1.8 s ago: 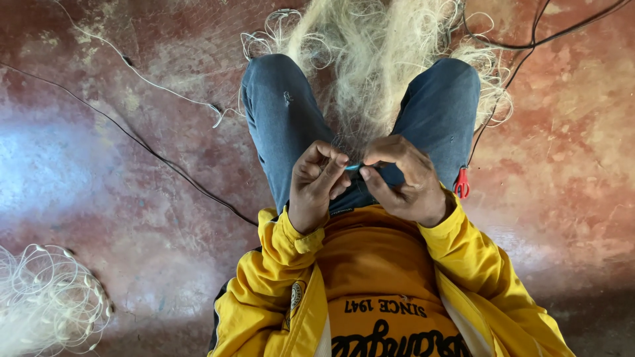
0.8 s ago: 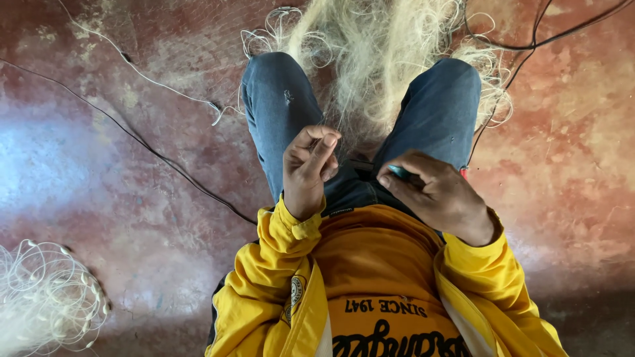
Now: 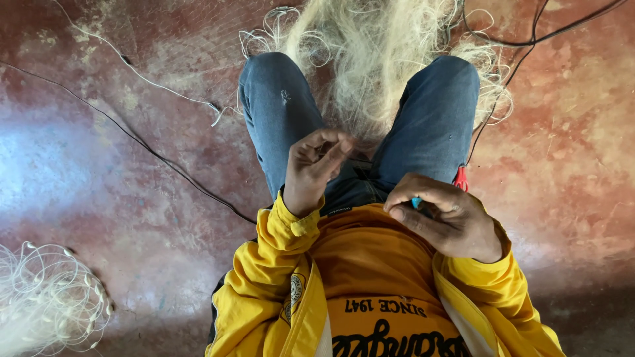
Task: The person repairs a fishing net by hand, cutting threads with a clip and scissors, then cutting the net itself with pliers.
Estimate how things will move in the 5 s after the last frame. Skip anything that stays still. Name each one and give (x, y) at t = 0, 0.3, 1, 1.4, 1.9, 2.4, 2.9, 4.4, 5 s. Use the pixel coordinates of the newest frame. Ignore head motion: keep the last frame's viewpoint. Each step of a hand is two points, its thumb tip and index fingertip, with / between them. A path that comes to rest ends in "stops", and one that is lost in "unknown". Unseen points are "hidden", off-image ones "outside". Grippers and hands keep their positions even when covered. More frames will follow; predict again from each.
blue netting needle: (417, 202) (412, 207) (411, 240) (408, 213) (397, 213) (397, 214) (395, 215) (389, 182) (393, 181)
pale nylon fishing net: (369, 67) (370, 68) (368, 67) (361, 68) (353, 72) (343, 75) (342, 73) (356, 74) (357, 75)
left hand: (350, 143)/(351, 137) (348, 142)/(349, 140) (344, 144)/(344, 144) (283, 144)/(299, 141) (268, 158)/(278, 155) (269, 159)/(259, 160) (299, 177)/(285, 161) (318, 181)/(312, 165) (326, 179)/(320, 168)
right hand: (392, 214)/(384, 208) (390, 218)/(377, 213) (373, 241)/(358, 235) (374, 214)/(362, 211) (362, 213)/(350, 208) (362, 214)/(353, 210) (361, 217)/(351, 210) (360, 178)/(355, 178) (365, 178)/(357, 176)

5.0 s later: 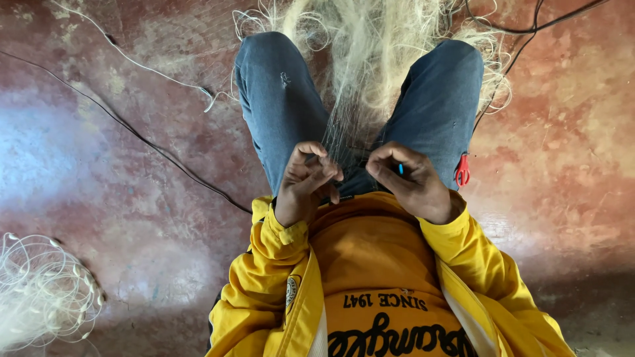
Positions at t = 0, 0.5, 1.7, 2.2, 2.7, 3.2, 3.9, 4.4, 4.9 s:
blue netting needle: (401, 169) (403, 182) (364, 191) (361, 190) (358, 190) (362, 290) (406, 339) (433, 256) (457, 186)
left hand: (330, 166)/(323, 155) (334, 172)/(339, 159) (327, 177)/(336, 178) (333, 180)/(339, 175) (338, 182)/(343, 176) (358, 188)/(349, 174) (360, 183)/(345, 172) (337, 161)/(340, 179) (330, 161)/(333, 180)
right hand: (371, 165)/(363, 164) (374, 180)/(370, 178) (373, 193)/(357, 183) (365, 192)/(361, 184) (357, 194)/(347, 179) (341, 274)/(330, 278) (411, 335)/(387, 345) (374, 178)/(357, 181) (441, 180)/(425, 180)

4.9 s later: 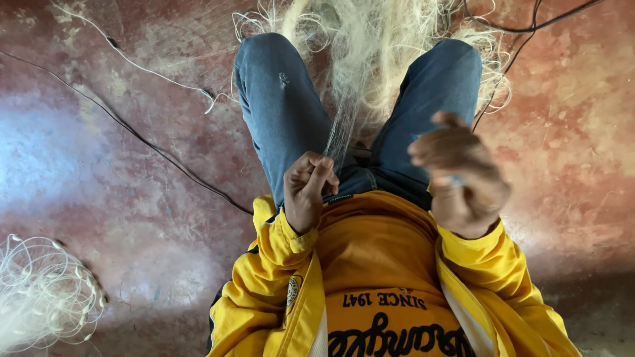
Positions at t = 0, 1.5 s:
blue netting needle: (454, 180) (354, 163)
right hand: (439, 175)/(423, 176) (361, 161)/(354, 157)

